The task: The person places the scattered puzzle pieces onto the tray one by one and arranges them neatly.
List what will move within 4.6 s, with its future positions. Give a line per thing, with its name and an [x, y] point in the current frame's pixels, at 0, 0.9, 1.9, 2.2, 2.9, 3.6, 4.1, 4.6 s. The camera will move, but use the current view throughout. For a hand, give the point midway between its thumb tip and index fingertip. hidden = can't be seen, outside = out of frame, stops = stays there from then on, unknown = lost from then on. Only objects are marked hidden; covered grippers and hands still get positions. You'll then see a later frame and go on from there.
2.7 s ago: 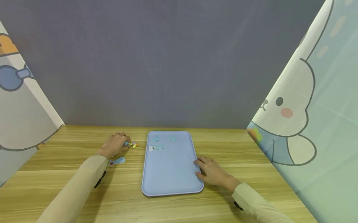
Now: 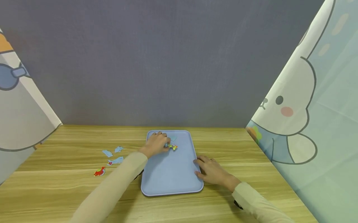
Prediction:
left hand: [167, 149] [173, 145] [174, 148] [174, 148] [172, 148] [163, 156] [154, 161] [144, 164]

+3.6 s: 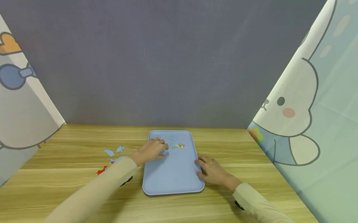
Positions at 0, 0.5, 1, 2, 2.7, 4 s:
left hand: [165, 156] [155, 160] [145, 162] [123, 156] [118, 152] [120, 152]

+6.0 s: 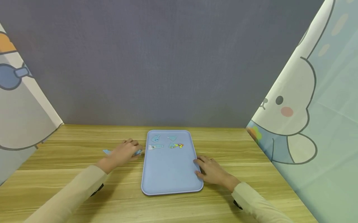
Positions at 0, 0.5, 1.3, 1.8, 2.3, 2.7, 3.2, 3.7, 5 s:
small light blue puzzle piece: [138, 152] [150, 154] [156, 156] stops
left hand: [138, 155] [149, 157] [155, 160] [155, 161] [153, 161] [146, 158] [131, 157] [121, 160] [113, 164]

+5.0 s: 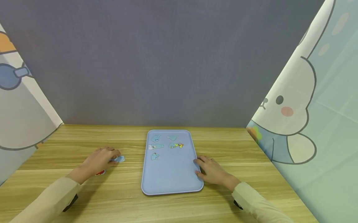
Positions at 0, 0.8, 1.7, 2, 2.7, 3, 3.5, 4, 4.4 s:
long blue puzzle piece with red spot: [118, 159] [118, 159] [126, 157] [131, 158] [145, 158] [152, 158] [163, 159] [173, 157] [176, 155]
left hand: [113, 164] [113, 164] [121, 162] [126, 162] [140, 162] [148, 162] [158, 162] [167, 160] [173, 158]

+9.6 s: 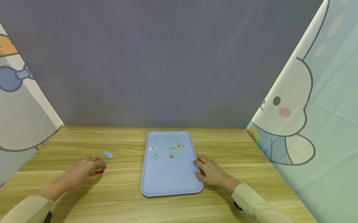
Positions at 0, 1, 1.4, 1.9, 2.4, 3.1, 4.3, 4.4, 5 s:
red puzzle piece: [100, 172] [100, 170] [100, 168] [107, 167] [117, 166] [133, 166] [154, 169] stops
left hand: [98, 175] [97, 173] [98, 172] [106, 171] [116, 169] [133, 170] [154, 173] stops

